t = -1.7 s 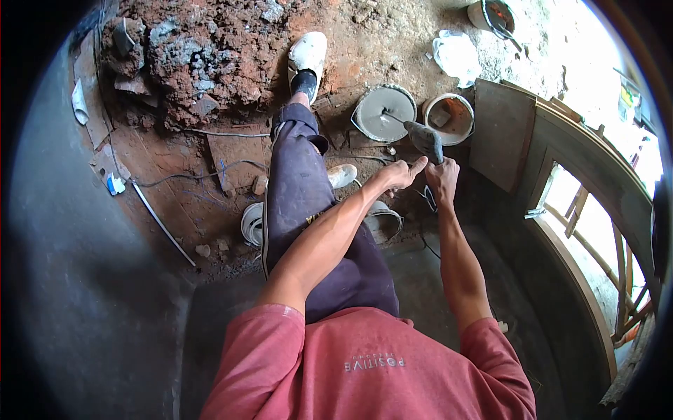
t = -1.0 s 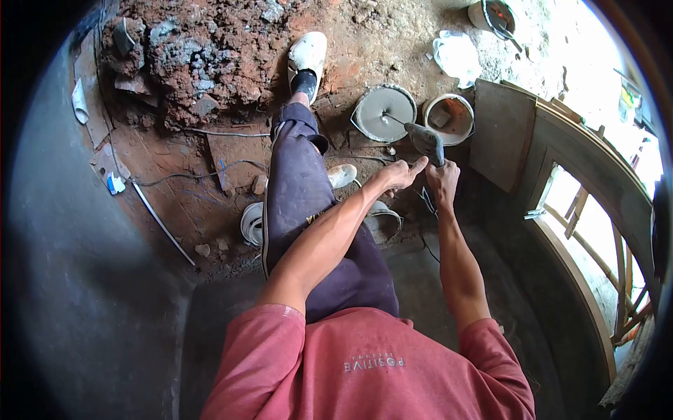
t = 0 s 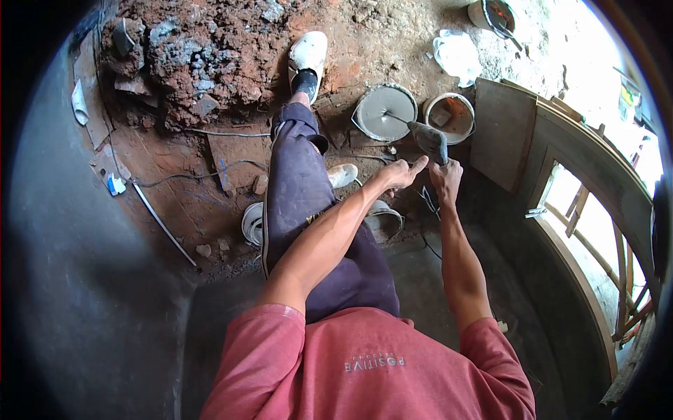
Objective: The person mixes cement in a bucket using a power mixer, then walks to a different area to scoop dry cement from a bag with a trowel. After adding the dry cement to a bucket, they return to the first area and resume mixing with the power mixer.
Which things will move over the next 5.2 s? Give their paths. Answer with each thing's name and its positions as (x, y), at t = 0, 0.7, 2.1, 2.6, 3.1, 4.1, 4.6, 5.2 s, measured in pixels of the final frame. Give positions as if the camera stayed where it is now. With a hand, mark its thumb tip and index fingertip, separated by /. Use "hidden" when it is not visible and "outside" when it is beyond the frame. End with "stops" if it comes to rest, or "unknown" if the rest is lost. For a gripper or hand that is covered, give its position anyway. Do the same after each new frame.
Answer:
gray power drill mixer: (429, 140) (431, 138) (429, 139) (419, 147) (428, 132) (453, 160) (428, 139) (425, 143)
left hand: (427, 155)/(400, 184) (412, 167)/(415, 155) (425, 154)/(398, 184) (424, 153)/(400, 185) (426, 155)/(400, 184) (429, 156)/(400, 182) (426, 160)/(397, 183) (393, 190)/(395, 180)
right hand: (434, 157)/(438, 164) (437, 159)/(441, 162) (436, 158)/(439, 164) (428, 168)/(434, 171) (434, 150)/(438, 156) (458, 183)/(461, 189) (435, 160)/(438, 164) (431, 165)/(438, 165)

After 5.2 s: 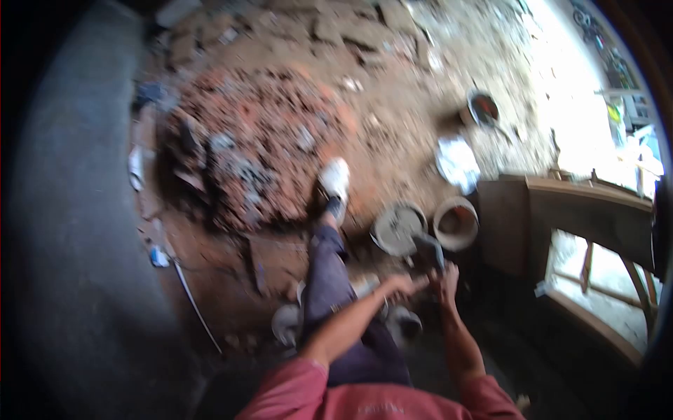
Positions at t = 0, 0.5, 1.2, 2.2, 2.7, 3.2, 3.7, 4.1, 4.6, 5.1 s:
left hand: (408, 294)/(410, 286) (425, 276)/(407, 277) (428, 285)/(404, 289) (429, 274)/(412, 283) (432, 268)/(419, 261) (436, 271)/(422, 260) (435, 276)/(425, 272) (435, 273)/(424, 275) (434, 273)/(421, 271) (434, 287)/(411, 293)

